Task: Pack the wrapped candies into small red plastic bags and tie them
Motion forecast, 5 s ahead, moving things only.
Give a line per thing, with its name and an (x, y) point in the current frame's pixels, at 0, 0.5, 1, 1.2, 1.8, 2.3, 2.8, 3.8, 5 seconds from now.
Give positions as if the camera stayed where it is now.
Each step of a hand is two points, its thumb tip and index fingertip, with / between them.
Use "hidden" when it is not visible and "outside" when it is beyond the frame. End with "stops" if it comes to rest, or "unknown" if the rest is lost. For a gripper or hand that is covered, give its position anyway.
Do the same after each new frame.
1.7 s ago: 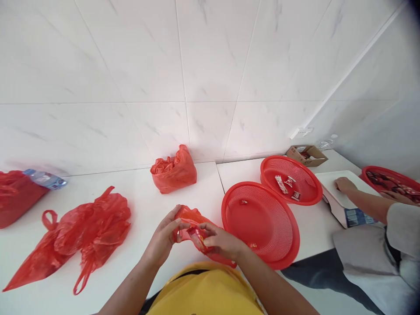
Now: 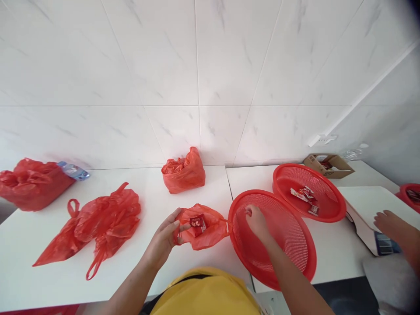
small red plastic bag: (202, 227) (200, 225) (200, 227) (191, 226) (191, 229) (200, 237) (198, 244) (203, 246) (202, 239)
red wrapped candy packet: (198, 225) (190, 229) (186, 233) (178, 236) (161, 245) hidden hidden hidden hidden
left hand: (180, 220)/(182, 208) (175, 222)/(178, 210) (170, 223)/(173, 211) (167, 222)/(169, 210) (159, 229)/(168, 211) (150, 217)/(161, 201) (183, 233)/(192, 220) (193, 229)/(192, 232) (166, 253)/(167, 251)
right hand: (249, 215)/(245, 213) (217, 220)/(215, 210) (224, 230)/(228, 235) (205, 222)/(208, 227) (202, 221)/(206, 225) (227, 198)/(219, 205) (184, 233)/(187, 245) (201, 236)/(198, 225) (216, 223)/(212, 218)

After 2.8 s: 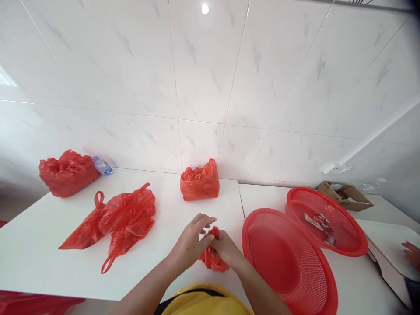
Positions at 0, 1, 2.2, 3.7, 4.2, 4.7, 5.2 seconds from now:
small red plastic bag: (213, 254) (215, 258) (211, 252) (144, 212) stops
left hand: (209, 235)/(218, 225) (212, 237)/(210, 240) (179, 258)/(181, 256) (189, 179)/(194, 176) (201, 186)/(203, 186) (204, 194)/(207, 183) (206, 198)/(204, 185)
right hand: (207, 237)/(210, 249) (219, 244)/(216, 233) (230, 236)/(225, 231) unknown

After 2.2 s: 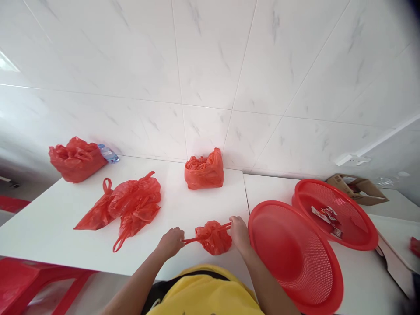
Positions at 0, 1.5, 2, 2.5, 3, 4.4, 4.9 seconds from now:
small red plastic bag: (214, 238) (150, 199) stops
small red plastic bag: hidden hidden hidden hidden hidden (218, 160) (221, 150)
left hand: (183, 243)/(185, 241) (192, 168)/(198, 165) (205, 176)/(207, 175) (208, 183)/(211, 173) (210, 187)/(208, 174) (227, 167)/(221, 150) (210, 151)/(210, 149)

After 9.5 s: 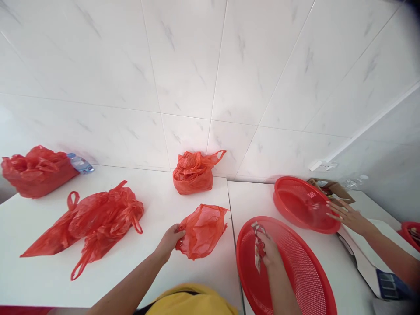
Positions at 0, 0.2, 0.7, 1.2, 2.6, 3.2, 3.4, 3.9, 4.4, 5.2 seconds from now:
small red plastic bag: (202, 231) (202, 232) (202, 228) (202, 219) (196, 239) (193, 252) (190, 262) (192, 262) (197, 263) (196, 258)
bunch of red and white wrapped candies: hidden (221, 235) (201, 223) (203, 220) (190, 235) hidden hidden hidden hidden hidden
left hand: (189, 231)/(187, 230) (191, 232)/(187, 232) (185, 231)/(181, 229) (169, 207)/(166, 200) (186, 231)/(187, 225) (177, 221)/(180, 225) (179, 220)/(178, 230) (193, 230)/(191, 227) (196, 248)/(200, 247) (188, 234)/(184, 241)

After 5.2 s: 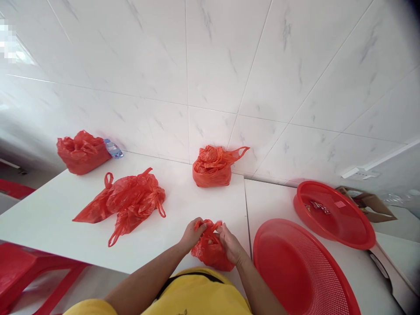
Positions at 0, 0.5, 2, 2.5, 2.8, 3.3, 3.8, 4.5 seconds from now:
small red plastic bag: (212, 248) (211, 245) (212, 245) (148, 196) (132, 193) stops
small red plastic bag: (216, 157) (216, 157) (216, 157) (216, 157) (216, 157) (216, 157) (218, 147) (213, 205)
left hand: (208, 224)/(204, 230) (209, 221)/(206, 228) (199, 252)/(207, 241) (141, 201)/(145, 197) (162, 195)/(162, 183) (188, 220)/(185, 208) (187, 220)/(184, 207) (197, 197)/(203, 194)
right hand: (224, 222)/(208, 228) (213, 241)/(213, 230) (221, 250)/(221, 249) unknown

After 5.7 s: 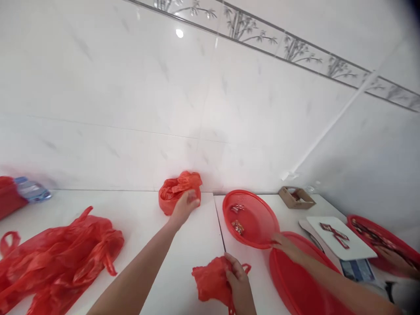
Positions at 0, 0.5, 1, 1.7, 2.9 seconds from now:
small red plastic bag: (215, 280) (190, 270) (192, 263) (181, 280) (196, 260)
red plastic basket: (251, 219) (251, 219) (251, 219) (246, 221) (283, 283)
left hand: (199, 201)/(195, 196) (190, 260)/(186, 267) (172, 250)/(171, 252) (166, 257)/(165, 259) (173, 262)/(174, 259)
right hand: (224, 266)/(224, 254) (195, 268)/(192, 260) (217, 268)/(220, 251) (233, 248)/(230, 235) unknown

